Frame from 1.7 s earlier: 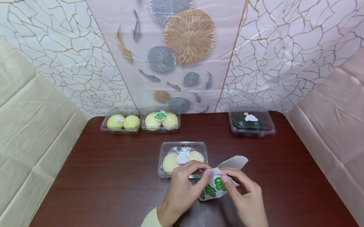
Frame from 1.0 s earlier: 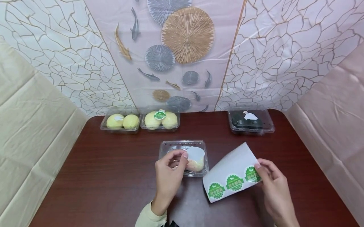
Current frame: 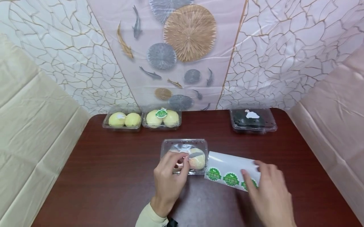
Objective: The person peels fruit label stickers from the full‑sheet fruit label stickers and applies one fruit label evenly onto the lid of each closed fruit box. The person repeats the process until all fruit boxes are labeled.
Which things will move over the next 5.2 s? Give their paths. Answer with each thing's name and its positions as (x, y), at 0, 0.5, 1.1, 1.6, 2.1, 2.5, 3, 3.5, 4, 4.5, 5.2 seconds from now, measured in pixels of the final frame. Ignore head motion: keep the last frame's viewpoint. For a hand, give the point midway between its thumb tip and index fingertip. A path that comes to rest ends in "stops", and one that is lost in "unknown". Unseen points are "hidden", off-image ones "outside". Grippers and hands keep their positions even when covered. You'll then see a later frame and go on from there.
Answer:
round green fruit label: (196, 155) (195, 168) (191, 171) (189, 172) (188, 163) (188, 154) (186, 150) (186, 153) (185, 155) stops
left hand: (191, 156) (193, 173) (185, 160) (184, 167) (183, 159) (183, 152) (181, 150) (181, 153) (180, 155) (180, 156) (174, 150)
right hand: (250, 167) (203, 176) (200, 181) (200, 179) (200, 166) (200, 155) (197, 151) (195, 152) stops

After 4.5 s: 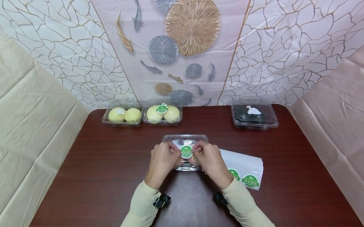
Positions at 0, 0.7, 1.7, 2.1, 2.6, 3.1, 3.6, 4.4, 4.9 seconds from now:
left hand: (181, 152) (175, 146) (182, 151) (186, 154) (186, 160) (185, 163) (191, 160) (197, 161) (186, 163)
right hand: (197, 150) (197, 150) (199, 152) (192, 157) (191, 159) (194, 164) (198, 167) (202, 161) (202, 161)

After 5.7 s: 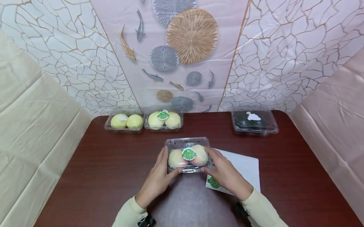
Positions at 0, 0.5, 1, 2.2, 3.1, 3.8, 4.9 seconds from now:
clear box of peaches: (188, 155) (193, 145) (202, 143) (205, 127) (202, 120) stops
round green fruit label: (189, 154) (193, 145) (202, 142) (206, 125) (203, 116) stops
left hand: (177, 156) (182, 147) (191, 144) (202, 143) (201, 134) (225, 136) (240, 128)
right hand: (207, 157) (211, 149) (219, 147) (223, 129) (220, 122) (249, 116) (272, 116)

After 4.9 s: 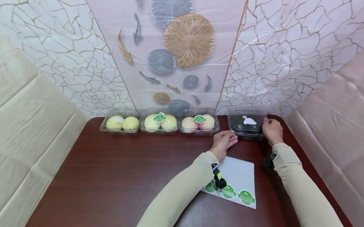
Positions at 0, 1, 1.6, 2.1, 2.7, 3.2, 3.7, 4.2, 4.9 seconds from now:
clear box of dark avocados: (249, 126) (250, 133) (238, 141) (230, 145) (215, 150) (206, 154) (195, 154) (183, 156) (180, 156)
left hand: (236, 131) (230, 141) (217, 149) (211, 151) (198, 153) (189, 159) (178, 162) (166, 163) (173, 168)
right hand: (268, 120) (273, 128) (267, 137) (256, 143) (239, 151) (228, 154) (218, 154) (208, 159) (241, 176)

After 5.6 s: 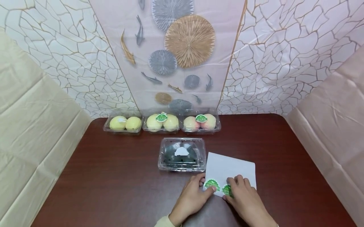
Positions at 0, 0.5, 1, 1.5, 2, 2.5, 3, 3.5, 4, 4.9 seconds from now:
white sheet of green fruit labels: (230, 177) (228, 178) (222, 167) (221, 170) (220, 164) (226, 158) (228, 161) (231, 166) (239, 172) (229, 173)
round green fruit label: (212, 186) (217, 189) (214, 175) (201, 174) (200, 171) (202, 182) (202, 180) (195, 172) (193, 173) (199, 179)
left hand: (214, 180) (215, 180) (214, 170) (199, 166) (205, 176) (207, 179) (203, 178) (190, 171) (189, 171) (200, 187)
right hand: (229, 189) (230, 192) (231, 195) (217, 177) (211, 176) (209, 179) (215, 181) (229, 180) (232, 191) (202, 188)

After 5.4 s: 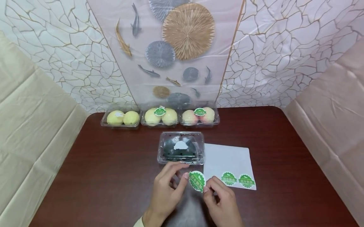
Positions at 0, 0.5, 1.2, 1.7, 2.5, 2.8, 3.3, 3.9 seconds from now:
round green fruit label: (197, 181) (198, 186) (197, 179) (194, 173) (185, 148) (182, 141) (182, 145) (181, 146)
left hand: (193, 170) (193, 177) (193, 177) (189, 172) (182, 148) (180, 141) (178, 143) (176, 142)
right hand: (208, 189) (210, 193) (211, 180) (204, 174) (196, 148) (193, 141) (191, 142) (191, 144)

